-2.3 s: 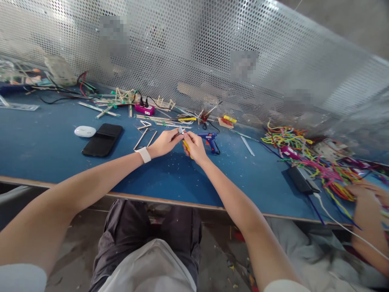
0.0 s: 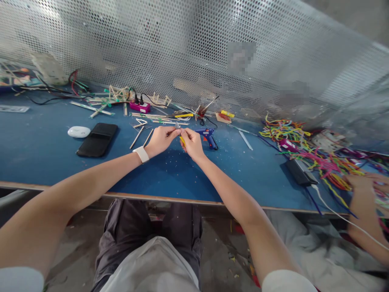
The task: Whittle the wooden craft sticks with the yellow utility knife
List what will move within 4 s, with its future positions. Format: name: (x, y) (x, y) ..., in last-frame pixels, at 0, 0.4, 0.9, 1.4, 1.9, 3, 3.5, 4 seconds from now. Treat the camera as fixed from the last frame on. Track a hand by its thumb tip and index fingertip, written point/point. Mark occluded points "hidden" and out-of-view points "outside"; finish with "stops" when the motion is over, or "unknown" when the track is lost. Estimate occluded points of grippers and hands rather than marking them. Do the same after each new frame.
left hand: (180, 130)/(173, 140) (180, 129)/(171, 140) (179, 130)/(173, 139) (180, 130)/(173, 138) (175, 129)/(178, 132) (178, 130)/(176, 137) stops

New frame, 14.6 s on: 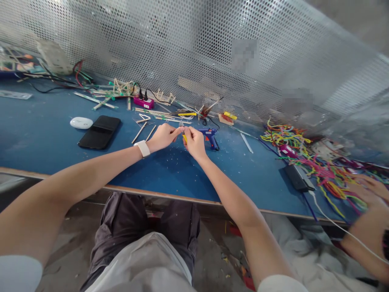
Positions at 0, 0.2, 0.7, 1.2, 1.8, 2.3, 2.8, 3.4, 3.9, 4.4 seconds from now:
yellow utility knife: (185, 138) (185, 139) (184, 139) (185, 138) (185, 139) (185, 138) (186, 140) (185, 138) (190, 130) (196, 122)
thin wooden craft stick: (179, 128) (178, 129) (178, 129) (179, 127) (179, 129) (179, 127) (180, 130) (169, 118) (161, 109) (169, 105)
left hand: (183, 128)/(173, 142) (183, 129)/(177, 141) (183, 128)/(172, 139) (184, 126)/(171, 139) (187, 129)/(173, 138) (183, 128)/(169, 138) (186, 131)/(173, 140) (183, 128)/(170, 138) (164, 108)/(163, 118) (169, 108)/(166, 119)

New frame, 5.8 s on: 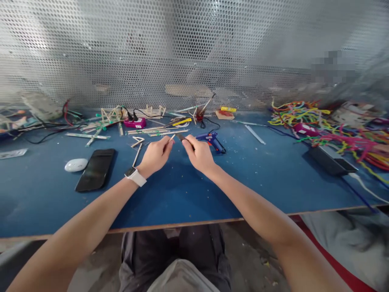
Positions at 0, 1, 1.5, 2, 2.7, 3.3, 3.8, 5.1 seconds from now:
yellow utility knife: (187, 144) (183, 153) (186, 155) stops
thin wooden craft stick: (171, 139) (172, 143) stops
left hand: (171, 142)/(170, 148) (174, 146)/(175, 150) (175, 145)/(176, 151) (177, 146)/(182, 144) (174, 145)/(172, 153) (178, 151)/(172, 155) (179, 149)/(173, 153) (175, 147)/(175, 154)
right hand: (181, 139)/(184, 148) (178, 143)/(182, 153) (179, 141)/(181, 151) (181, 138)/(182, 152) (176, 144)/(179, 158) stops

